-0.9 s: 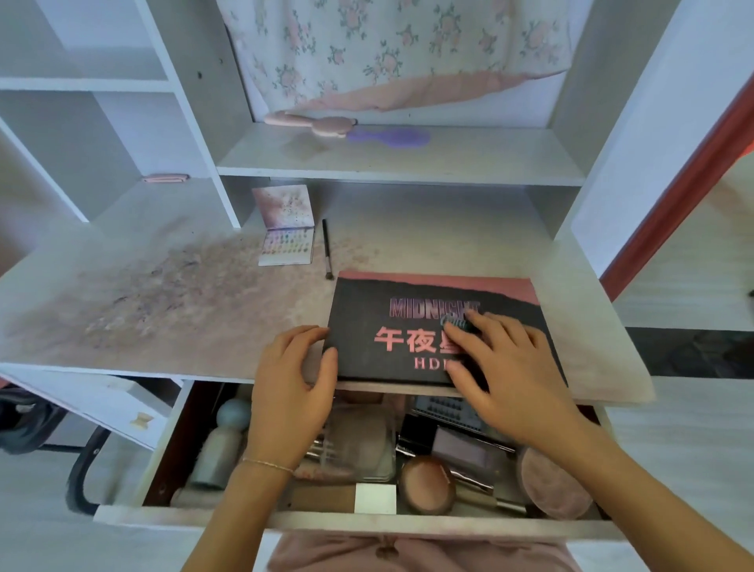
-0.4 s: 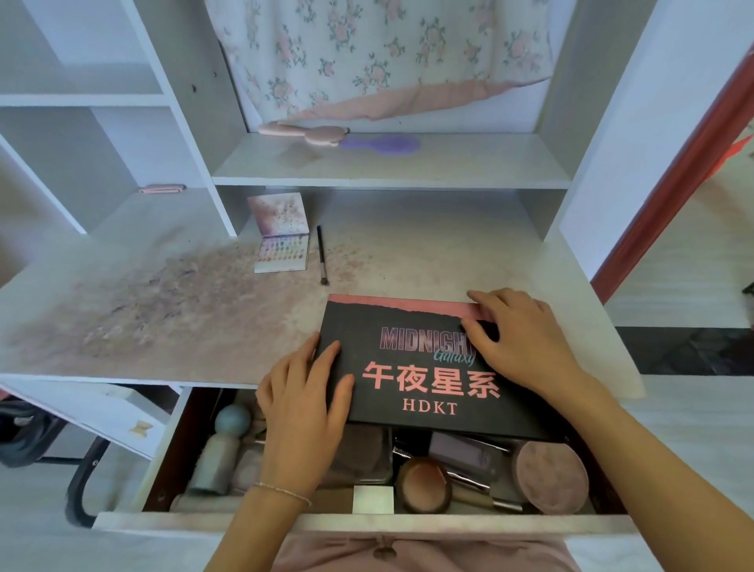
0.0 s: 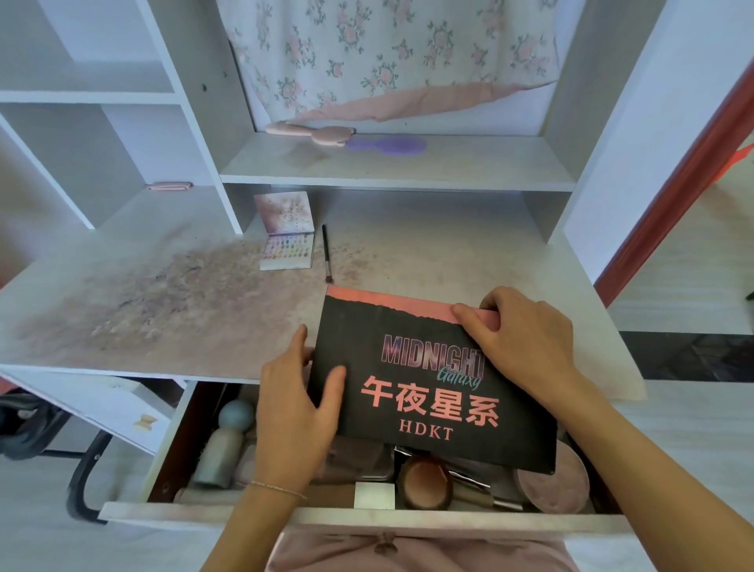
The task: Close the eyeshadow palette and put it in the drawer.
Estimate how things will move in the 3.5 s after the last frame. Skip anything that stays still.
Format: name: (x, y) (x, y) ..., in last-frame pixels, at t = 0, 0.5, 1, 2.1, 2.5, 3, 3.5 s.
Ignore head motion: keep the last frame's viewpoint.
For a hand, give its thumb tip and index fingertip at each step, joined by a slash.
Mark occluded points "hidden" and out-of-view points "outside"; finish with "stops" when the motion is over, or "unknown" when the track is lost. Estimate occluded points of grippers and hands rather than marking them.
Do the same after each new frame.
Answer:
large black and pink eyeshadow palette: (431, 379) (347, 443) (301, 474) (381, 418) (381, 418) hidden hidden
white desk drawer: (383, 486) (383, 486) (383, 486) (382, 491) (386, 469) (383, 427) (387, 420)
left hand: (338, 364)/(306, 320) (225, 361)/(247, 374) (207, 405)/(223, 437) (327, 516)/(314, 502) (311, 458)/(298, 452) (325, 378)/(303, 344) (331, 469)/(330, 416)
right hand: (454, 307)/(477, 312) (380, 358)/(379, 350) (298, 470)/(286, 430) (383, 532)/(404, 525) (385, 494)/(414, 484) (385, 406)/(393, 374) (424, 460)/(403, 423)

